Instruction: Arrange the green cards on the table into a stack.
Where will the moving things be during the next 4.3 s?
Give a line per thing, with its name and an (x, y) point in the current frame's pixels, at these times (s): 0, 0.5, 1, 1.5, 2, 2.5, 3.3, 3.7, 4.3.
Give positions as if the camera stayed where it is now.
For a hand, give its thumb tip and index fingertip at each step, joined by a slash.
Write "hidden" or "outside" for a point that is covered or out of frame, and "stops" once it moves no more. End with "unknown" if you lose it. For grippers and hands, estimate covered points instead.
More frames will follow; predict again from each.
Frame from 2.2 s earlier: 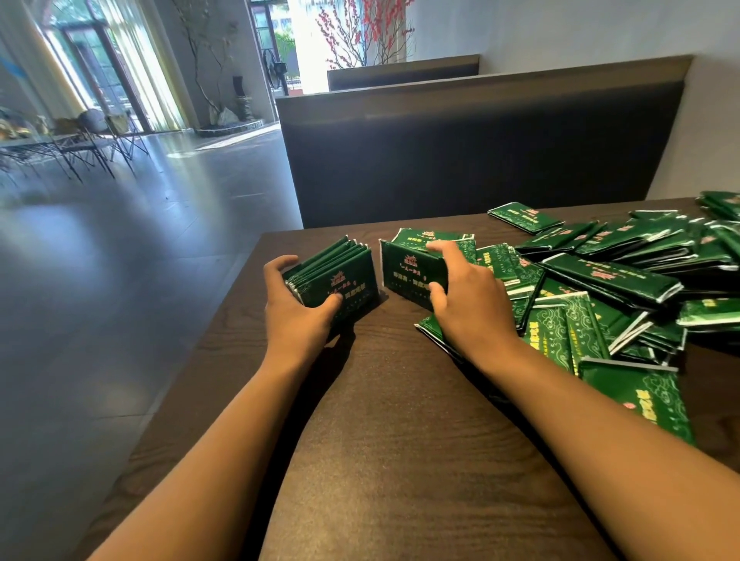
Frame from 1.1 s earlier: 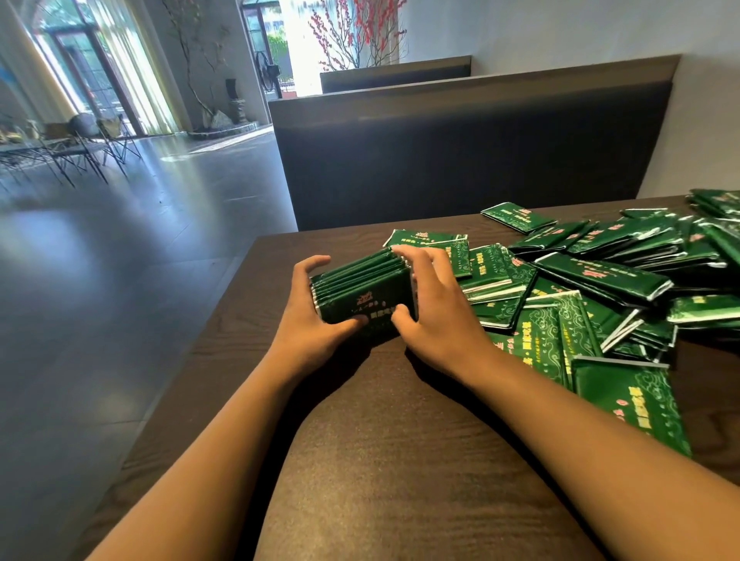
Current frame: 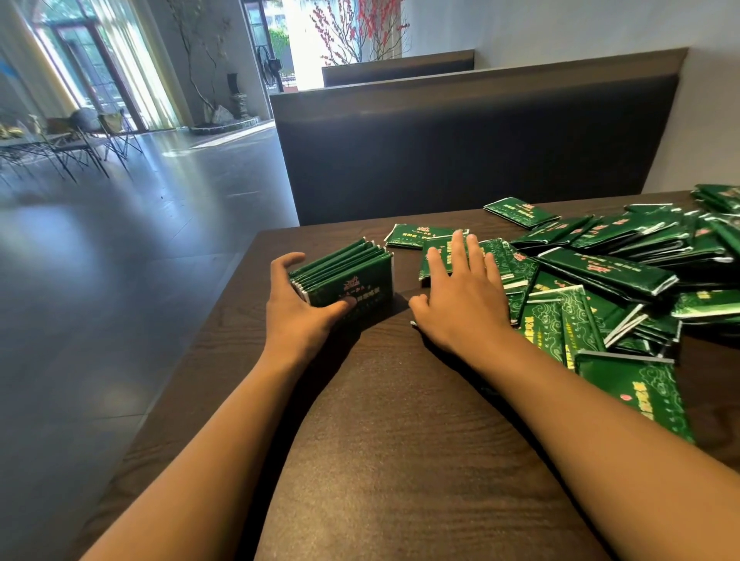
stack of green cards: (343, 285) (345, 282) (345, 281) (345, 281) (344, 280) (341, 276) (364, 282) (368, 288) (369, 291)
green card: (442, 257) (438, 274) (423, 269) (428, 244) (431, 261) (402, 283) (373, 295) (377, 305) (378, 304)
left hand: (350, 305)/(308, 255) (350, 305)/(309, 256) (352, 305)/(309, 255) (351, 304)/(308, 255) (352, 303)/(306, 254) (356, 307)/(314, 253) (366, 316)/(332, 248) (371, 320)/(334, 244) (369, 319)/(338, 250)
right hand: (415, 290)/(435, 242) (413, 301)/(433, 268) (420, 279)/(425, 276) (467, 230)/(453, 230) (446, 254)/(451, 226) (434, 264)/(433, 256) (401, 289)/(409, 252) (404, 308)/(400, 230) (442, 228)/(419, 216)

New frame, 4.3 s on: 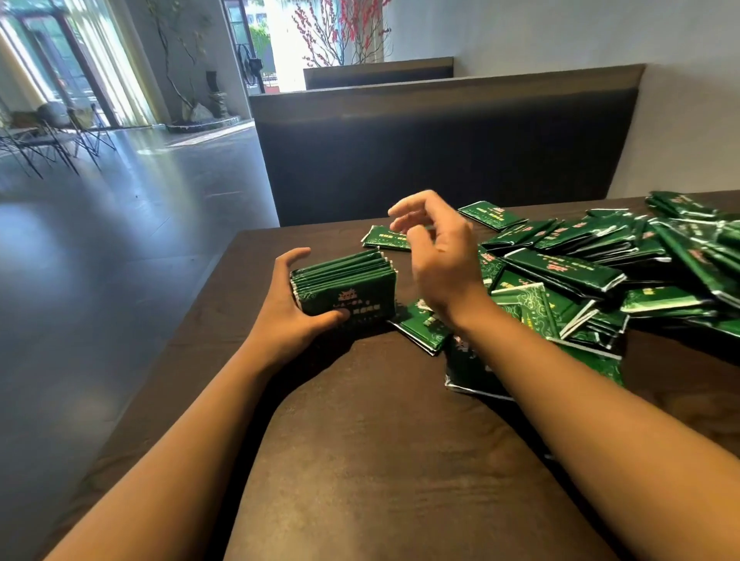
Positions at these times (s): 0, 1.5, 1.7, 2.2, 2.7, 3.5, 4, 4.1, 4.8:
stack of green cards: (345, 289) (351, 310) (346, 321) (313, 295) (314, 292) stops
green card: (350, 301) (361, 319) (356, 329) (324, 307) hidden hidden hidden hidden hidden
green card: (593, 364) hidden (630, 447) (397, 281) (360, 309) (321, 310) stops
green card: (450, 262) (450, 262) (450, 262) (450, 262) (450, 262) (450, 262) (411, 280) (408, 279) (404, 302)
left hand: (345, 317)/(314, 250) (355, 337)/(313, 296) (352, 347)/(304, 310) (326, 325)/(284, 281) (324, 317)/(280, 258) (317, 324)/(273, 262) stops
right hand: (411, 228)/(390, 217) (495, 418)/(532, 352) (527, 441)/(546, 380) (424, 215)/(422, 228) (374, 276)/(381, 263) (407, 301)/(413, 272) (399, 295)/(403, 290) (396, 288)/(401, 284) (431, 234)/(426, 248)

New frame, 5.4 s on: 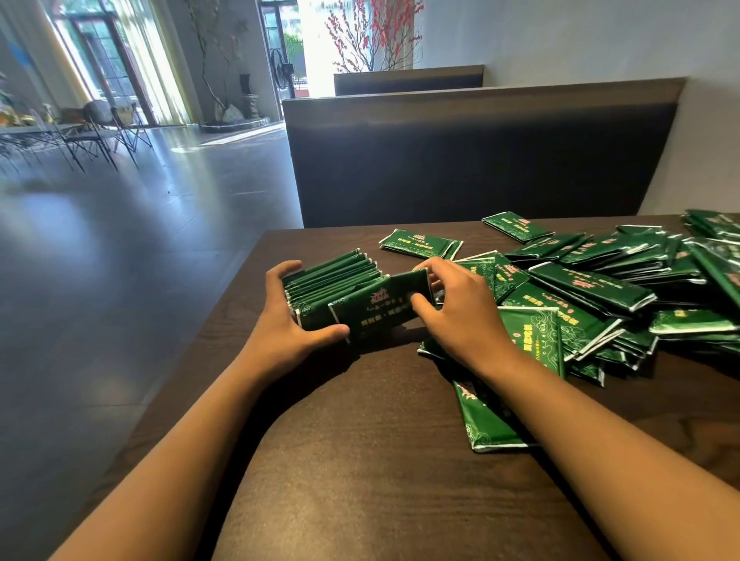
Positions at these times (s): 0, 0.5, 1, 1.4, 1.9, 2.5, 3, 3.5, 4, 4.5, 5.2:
stack of green cards: (333, 288) (350, 304) (351, 308) (344, 302) (328, 294) (333, 292) (339, 301) (339, 299) (334, 298) (330, 291) (341, 296)
green card: (382, 305) (357, 322) (358, 327) (353, 320) (338, 307) hidden hidden hidden hidden hidden hidden
green card: hidden (472, 278) (472, 278) (442, 290) (423, 269) (367, 319) (350, 318) (350, 320) (348, 317) hidden hidden
green card: (488, 414) (488, 414) (488, 414) (488, 414) (488, 414) (488, 414) (488, 414) (493, 412) (426, 380) (397, 310) (362, 326)
left hand: (345, 335)/(307, 264) (347, 339)/(315, 267) (349, 342)/(316, 270) (344, 336)/(311, 269) (336, 327)/(292, 266) (348, 331)/(297, 260) (342, 331)/(299, 261) (341, 329)/(301, 262) (338, 328)/(297, 262) (340, 328)/(297, 261) (365, 341)/(301, 252)
right hand: (413, 293)/(413, 283) (391, 319)/(397, 244) (414, 277)/(421, 242) (425, 311)/(429, 283) (443, 253)/(437, 253) (405, 292)/(405, 288) (409, 289)/(400, 275) (466, 389)/(427, 329) (417, 335)/(394, 317) (426, 295)/(418, 279) (386, 318)/(389, 297)

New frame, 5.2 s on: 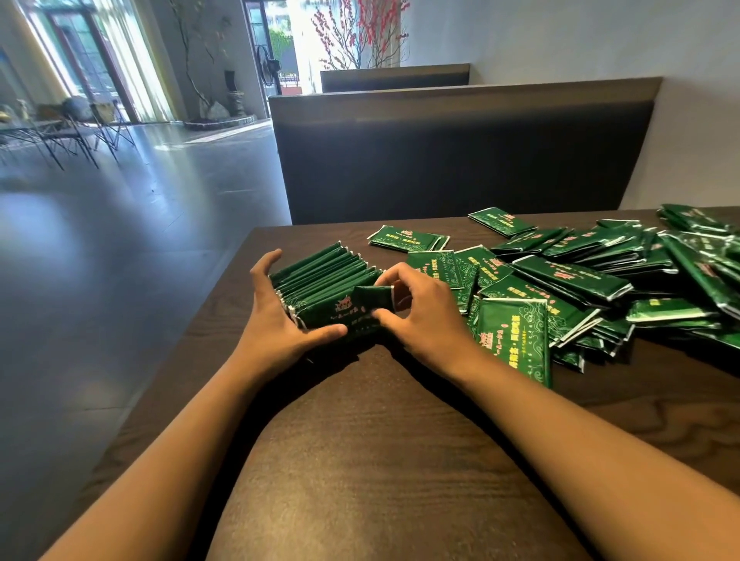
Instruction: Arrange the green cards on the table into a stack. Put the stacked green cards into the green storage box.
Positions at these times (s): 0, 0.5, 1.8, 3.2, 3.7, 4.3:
stack of green cards: (330, 289) (329, 294) (325, 285) (347, 326) outside outside
green card: (437, 265) (431, 270) (357, 312) (352, 355) outside outside
left hand: (354, 334)/(290, 247) (333, 327)/(287, 254) (353, 326)/(288, 252) (333, 368)/(310, 270) outside outside
right hand: (374, 311)/(377, 290) (414, 305)/(428, 268) (376, 309)/(388, 292) (367, 369)/(346, 283) outside/(9, 446) outside

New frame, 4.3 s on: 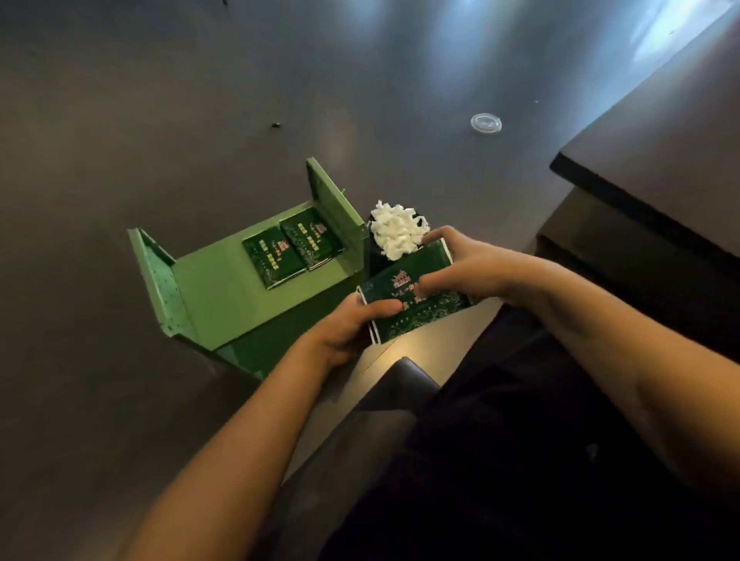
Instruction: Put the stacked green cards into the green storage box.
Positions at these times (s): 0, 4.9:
left hand: (410, 316)/(406, 298) (531, 51)/(550, 52)
right hand: (416, 293)/(422, 240) (566, 7)/(545, 11)

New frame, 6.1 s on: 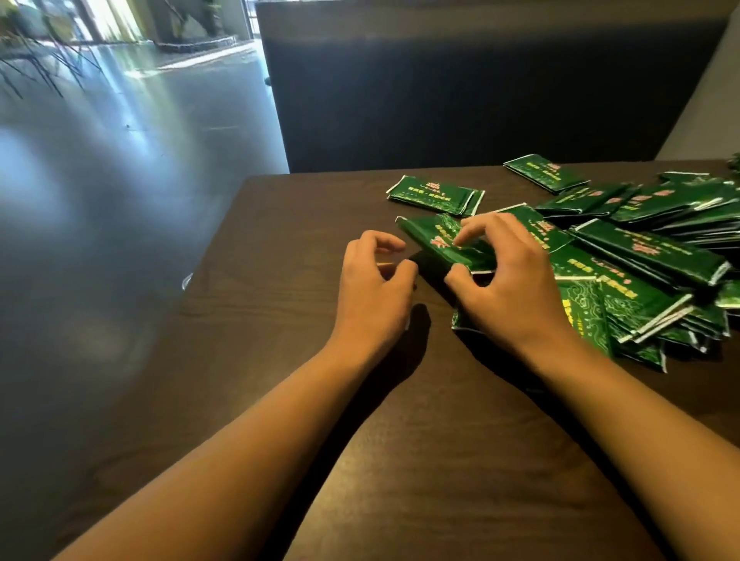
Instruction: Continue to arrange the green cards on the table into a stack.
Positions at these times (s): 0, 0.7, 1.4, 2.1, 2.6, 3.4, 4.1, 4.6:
green card: (445, 241) (420, 269) (420, 281) (406, 281) (420, 288) hidden hidden hidden
small bunch of green cards: (466, 318) (466, 318) (486, 280) (470, 274) (509, 252) (419, 258) (414, 265) hidden
green card: (579, 312) (579, 312) (579, 312) (579, 312) (579, 312) (579, 312) (534, 356) (479, 265)
left hand: (408, 262)/(406, 246) (372, 248)/(369, 235) (366, 238)/(369, 240) (366, 250)/(375, 230) (371, 246)/(381, 230) (377, 253)/(385, 227) (369, 258)/(378, 235) (382, 266)/(394, 236)
right hand: (454, 264)/(459, 243) (471, 296)/(475, 218) (493, 259)/(500, 218) (500, 253)/(509, 246) (552, 219)/(549, 195) (509, 310)/(481, 292) (494, 312)/(459, 288) (518, 242)/(534, 235)

